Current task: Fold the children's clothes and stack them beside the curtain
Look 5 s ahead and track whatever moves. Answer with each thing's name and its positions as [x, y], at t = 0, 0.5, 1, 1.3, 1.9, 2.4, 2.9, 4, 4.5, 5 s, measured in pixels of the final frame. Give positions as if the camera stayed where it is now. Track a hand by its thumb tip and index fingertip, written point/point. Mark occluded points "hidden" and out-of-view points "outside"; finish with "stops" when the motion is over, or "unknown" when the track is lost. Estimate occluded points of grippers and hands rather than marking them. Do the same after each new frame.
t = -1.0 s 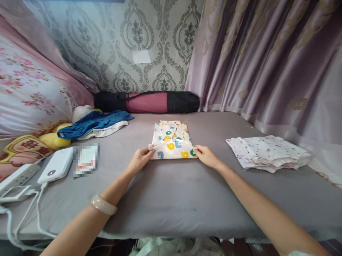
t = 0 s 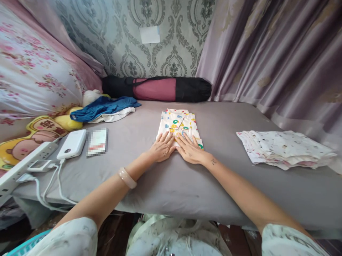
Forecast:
left hand: [176, 148]/[176, 137] [174, 147]/[175, 137] [171, 145]/[171, 136] [165, 146]/[165, 137] [174, 150]/[176, 146] [173, 144]/[173, 143] [155, 145]/[166, 141] [162, 124]/[163, 125] [161, 127]/[161, 128] [161, 127]/[160, 128]
right hand: [176, 149]/[175, 137] [180, 147]/[176, 138] [185, 145]/[180, 137] [194, 146]/[191, 137] [181, 150]/[179, 140] [195, 145]/[187, 137] [206, 148]/[193, 141] [197, 126]/[196, 130] stops

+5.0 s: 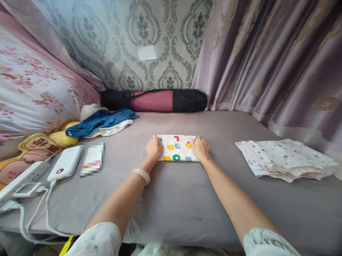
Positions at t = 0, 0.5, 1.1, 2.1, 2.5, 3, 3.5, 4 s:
left hand: [159, 140]/[157, 140] [174, 143]/[173, 135] [174, 143]/[173, 137] [172, 143]/[166, 137] [167, 143]/[161, 137] [156, 134]/[158, 133] [151, 132]/[156, 135] [148, 132]/[153, 133]
right hand: [195, 139]/[197, 141] [176, 144]/[174, 135] [176, 144]/[174, 138] [180, 142]/[183, 137] [185, 141]/[190, 137] [173, 142]/[175, 137] [168, 142]/[170, 136] [161, 143]/[164, 136]

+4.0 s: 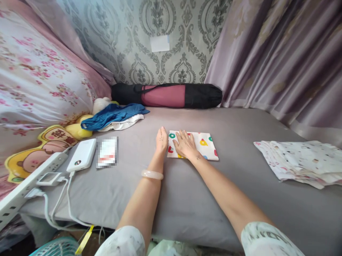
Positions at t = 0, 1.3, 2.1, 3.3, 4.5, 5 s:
left hand: [162, 127]/[166, 129] [187, 140]/[186, 134] [183, 139]/[179, 133] [183, 134]/[181, 132] [170, 153]/[183, 149] [187, 138]/[190, 132]
right hand: [175, 140]/[177, 133] [189, 142]/[187, 135] [198, 139]/[202, 134] [199, 134]/[198, 135] [217, 160]/[202, 156] [194, 137]/[192, 131]

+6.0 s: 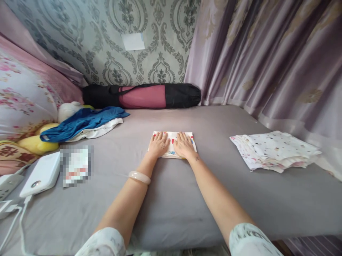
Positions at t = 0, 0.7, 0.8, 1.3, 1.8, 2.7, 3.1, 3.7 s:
left hand: [169, 140]/[167, 134] [156, 133]/[157, 130] [155, 132]/[156, 129] [151, 132]/[152, 129] [147, 131]/[151, 128] [156, 131]/[159, 128] [168, 141]/[169, 135] [168, 140]/[166, 134]
right hand: [175, 140]/[178, 134] [177, 137]/[181, 132] [171, 137]/[176, 131] [168, 140]/[173, 133] [160, 138]/[164, 132] [163, 138]/[164, 130] [170, 141]/[171, 133] [178, 138]/[183, 132]

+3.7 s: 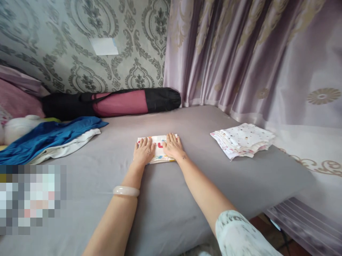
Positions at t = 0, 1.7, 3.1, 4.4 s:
white child's shirt with colorful letters: [159, 149] [154, 149] [247, 130] [238, 135]
left hand: [154, 144]/[151, 138] [141, 145]/[133, 149] [239, 132]/[234, 134] [232, 137]/[232, 140]
right hand: [164, 141]/[168, 134] [177, 145]/[176, 145] [268, 122]/[269, 123] [260, 129]/[262, 130]

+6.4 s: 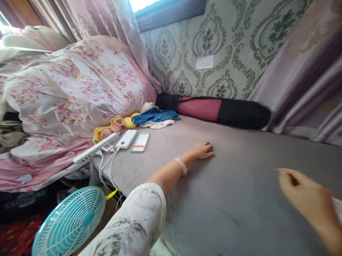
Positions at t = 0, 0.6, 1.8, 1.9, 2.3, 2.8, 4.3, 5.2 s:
blue Pepsi T-shirt: [155, 116] [155, 116] [170, 111] [174, 114] [207, 131] [239, 137] [242, 173] [238, 172]
left hand: [215, 155]/[214, 149] [157, 120]/[159, 121] [171, 97]/[171, 99] [178, 97]/[177, 96] [222, 104]/[221, 101] [268, 104]/[272, 93] [217, 148]/[218, 141] [212, 140]/[210, 143]
right hand: [284, 176]/[275, 172] [218, 162]/[217, 163] [220, 163]/[217, 164] [220, 163]/[217, 163] [226, 159]/[222, 158] [234, 154]/[242, 151] [279, 164]/[276, 169] [274, 166]/[272, 174]

